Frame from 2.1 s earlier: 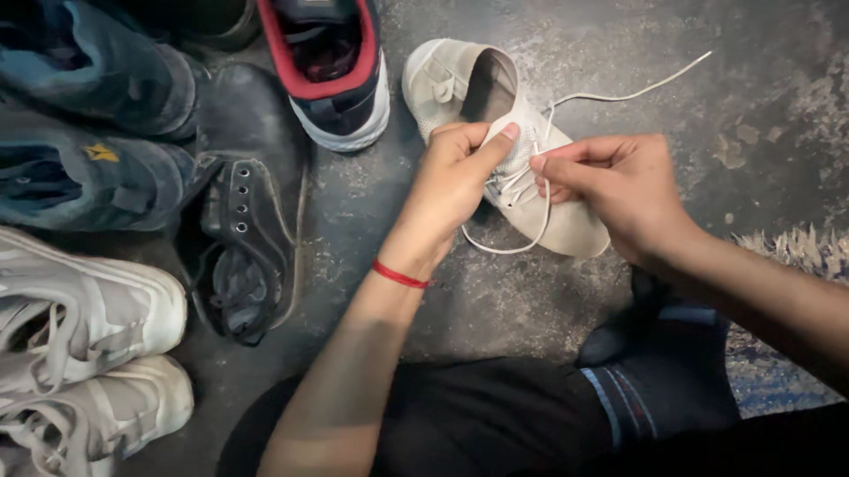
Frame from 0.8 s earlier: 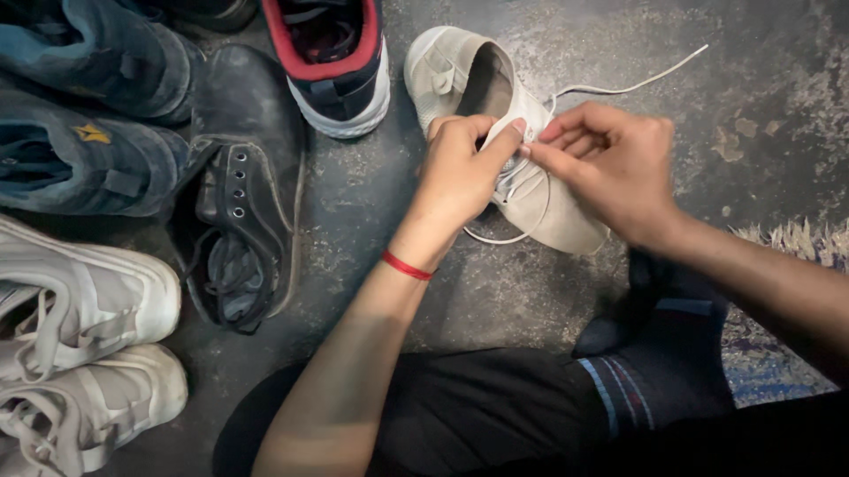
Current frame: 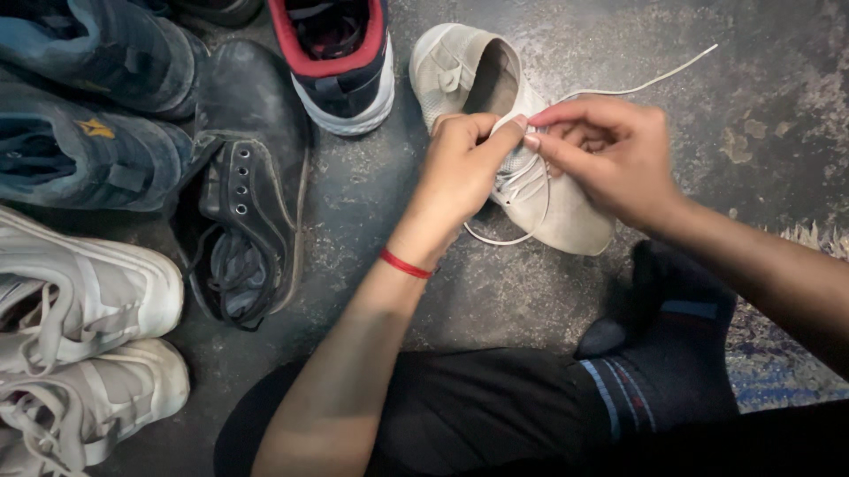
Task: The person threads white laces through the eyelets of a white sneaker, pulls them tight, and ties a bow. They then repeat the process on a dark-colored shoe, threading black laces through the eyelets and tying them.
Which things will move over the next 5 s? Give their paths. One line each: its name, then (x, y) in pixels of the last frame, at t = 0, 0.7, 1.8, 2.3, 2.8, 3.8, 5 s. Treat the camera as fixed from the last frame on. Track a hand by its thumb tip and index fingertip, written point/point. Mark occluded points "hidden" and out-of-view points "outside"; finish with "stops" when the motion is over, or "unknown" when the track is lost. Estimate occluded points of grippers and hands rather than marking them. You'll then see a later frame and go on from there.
white shoelace: (533, 156) hidden (546, 123) (547, 122) (554, 123) (541, 154) (528, 158)
left hand: (523, 118)/(514, 146) (525, 128)/(516, 133) (523, 133)/(522, 116) (517, 128)/(514, 88) (546, 162)/(531, 71) (569, 209)/(585, 118) (494, 151)/(486, 148)

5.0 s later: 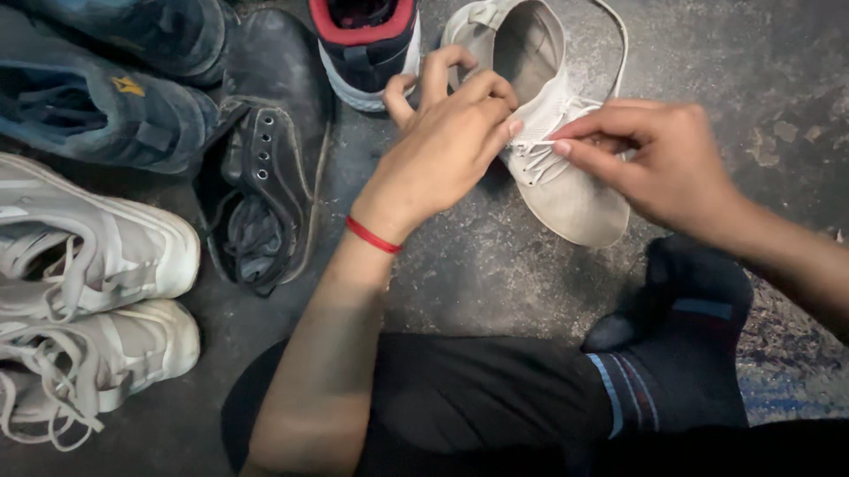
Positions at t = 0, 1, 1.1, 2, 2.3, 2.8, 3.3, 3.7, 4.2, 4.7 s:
white shoelace: (554, 140) (552, 145) (552, 145) (554, 144) (556, 139) (561, 136) (557, 143) (564, 137) stops
left hand: (521, 130)/(512, 127) (527, 128)/(515, 140) (528, 128)/(517, 139) (532, 123)/(521, 134) (535, 121)/(525, 133) (531, 128)/(534, 103) (530, 132)/(538, 98) (533, 132)/(535, 110) stops
right hand: (567, 153)/(564, 140) (551, 162)/(562, 156) (552, 162)/(561, 157) (554, 157)/(563, 149) (560, 147)/(560, 142) (550, 145)/(565, 133) (553, 145)/(569, 140) (567, 158)/(578, 152) (589, 186)/(592, 178) (625, 192)/(627, 189)

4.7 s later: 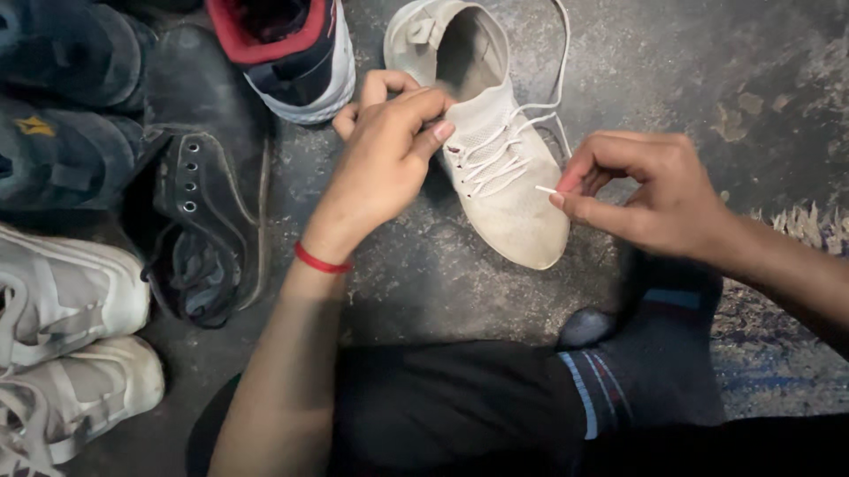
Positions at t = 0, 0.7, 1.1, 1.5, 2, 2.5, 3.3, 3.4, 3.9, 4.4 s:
white sneaker: (483, 130) (485, 137) (475, 139) (467, 138) (465, 137) (465, 137) (461, 140) (461, 140) (458, 141) (454, 144)
white shoelace: (501, 146) (510, 147) (484, 157) (467, 162) (466, 160) (468, 160) (459, 165) (459, 166) stops
left hand: (454, 129)/(459, 118) (472, 149)/(466, 120) (475, 138)/(467, 116) (471, 135)/(461, 117) (448, 142)/(458, 114) (445, 140)/(456, 117) (443, 141)/(450, 114) (444, 143)/(450, 113) (439, 153)/(452, 115) (442, 169)/(421, 139)
right hand: (562, 198)/(566, 194) (563, 198)/(562, 189) (505, 175)/(506, 165) (486, 174)/(491, 159) (488, 171)/(491, 156) (487, 161)/(488, 151) (471, 164)/(479, 153) (470, 162)/(479, 150) (466, 158)/(484, 140) (468, 157)/(489, 138)

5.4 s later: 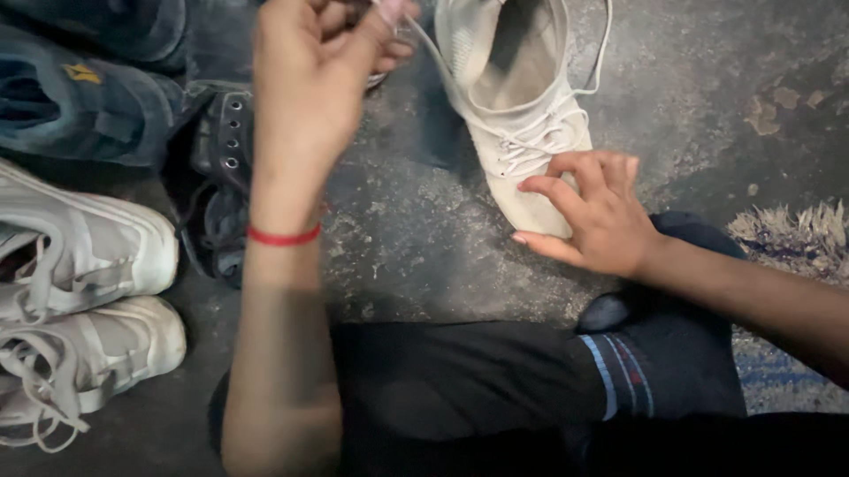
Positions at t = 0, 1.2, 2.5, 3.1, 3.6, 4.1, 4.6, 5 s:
white sneaker: (520, 113) (517, 110) (517, 110) (564, 113) (561, 89) (540, 89) (538, 62) (534, 72)
white shoelace: (525, 133) (518, 120) (541, 40) stops
left hand: (400, 14)/outside (360, 101)/(347, 99) (513, 133)/(476, 68) (557, 132)/(550, 163) (656, 251)/(610, 149) (521, 109)/(504, 43) (485, 104)/(475, 43) (493, 88)/outside
right hand: (522, 240)/(527, 189) (597, 82)/(604, 70) (553, 139)/(583, 28) (632, 182)/(632, 180) (631, 160)/(605, 105) (556, 118)/(593, 25) (608, 104)/(597, 0) (593, 88)/(573, 35)

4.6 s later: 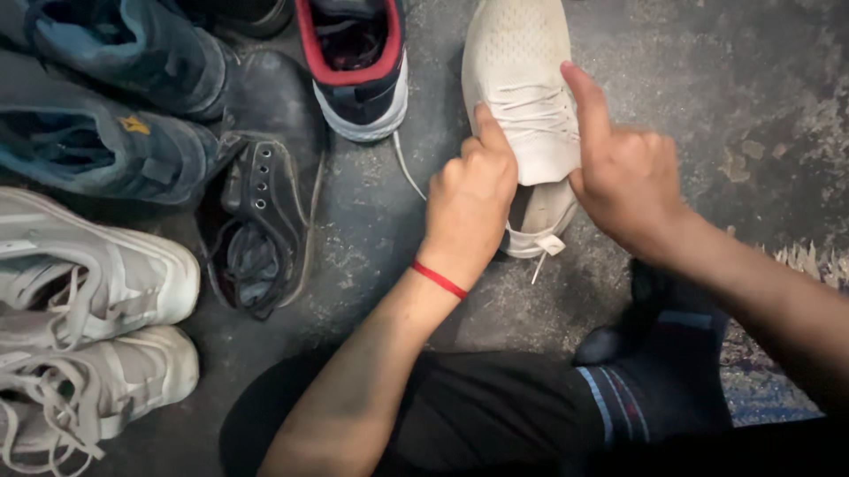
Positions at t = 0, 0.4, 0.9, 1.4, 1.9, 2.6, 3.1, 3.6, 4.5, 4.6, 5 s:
white sneaker: (528, 122) (525, 131) (516, 119) (518, 121) (523, 119) (527, 125) (527, 125) (561, 108) (513, 183) stops
white shoelace: (531, 111) (531, 111) (531, 111) (531, 111) (531, 111) (545, 105) (549, 110) (577, 89) (567, 123) (550, 128) (547, 136)
left hand: (482, 157)/(473, 107) (490, 145)/(486, 75) (481, 137)/(463, 98) (491, 158)/(458, 108) (514, 160)/(466, 199) (464, 151)/(460, 159) (474, 152)/(467, 160) (462, 106)/(463, 79) (579, 176)/(569, 60) (561, 160)/(534, 39) (520, 147)/(511, 148)
right hand: (591, 157)/(576, 74) (577, 145)/(558, 102) (584, 133)/(584, 136) (572, 145)/(584, 138) (585, 158)/(578, 225) (653, 73)/(612, 85) (653, 74)/(613, 88) (590, 174)/(598, 93) (555, 145)/(526, 144) (551, 124)/(526, 148) (562, 106)/(531, 110)

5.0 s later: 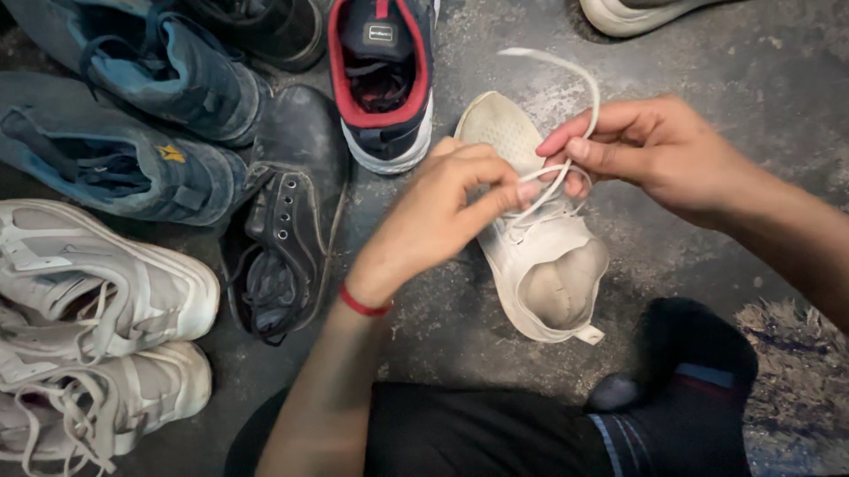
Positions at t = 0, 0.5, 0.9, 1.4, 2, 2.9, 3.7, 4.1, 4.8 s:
white shoelace: (557, 179) (556, 186) (549, 185) (550, 175) (533, 222) (527, 211) (538, 205) (543, 197) (544, 196)
left hand: (530, 188)/(523, 187) (546, 222)/(550, 198) (518, 191)/(518, 144) (507, 169)/(521, 138) (448, 265)/(401, 262) (485, 221)/(470, 221) (522, 202)/(539, 208) (530, 210)/(540, 199) (535, 190)/(542, 183)
right hand: (575, 149)/(546, 149) (575, 162)/(555, 150) (583, 167)/(561, 155) (590, 158)/(568, 149) (643, 178)/(643, 209) (606, 207)/(616, 190) (594, 164)/(579, 195) (565, 193)/(550, 193) (561, 200)/(547, 173)

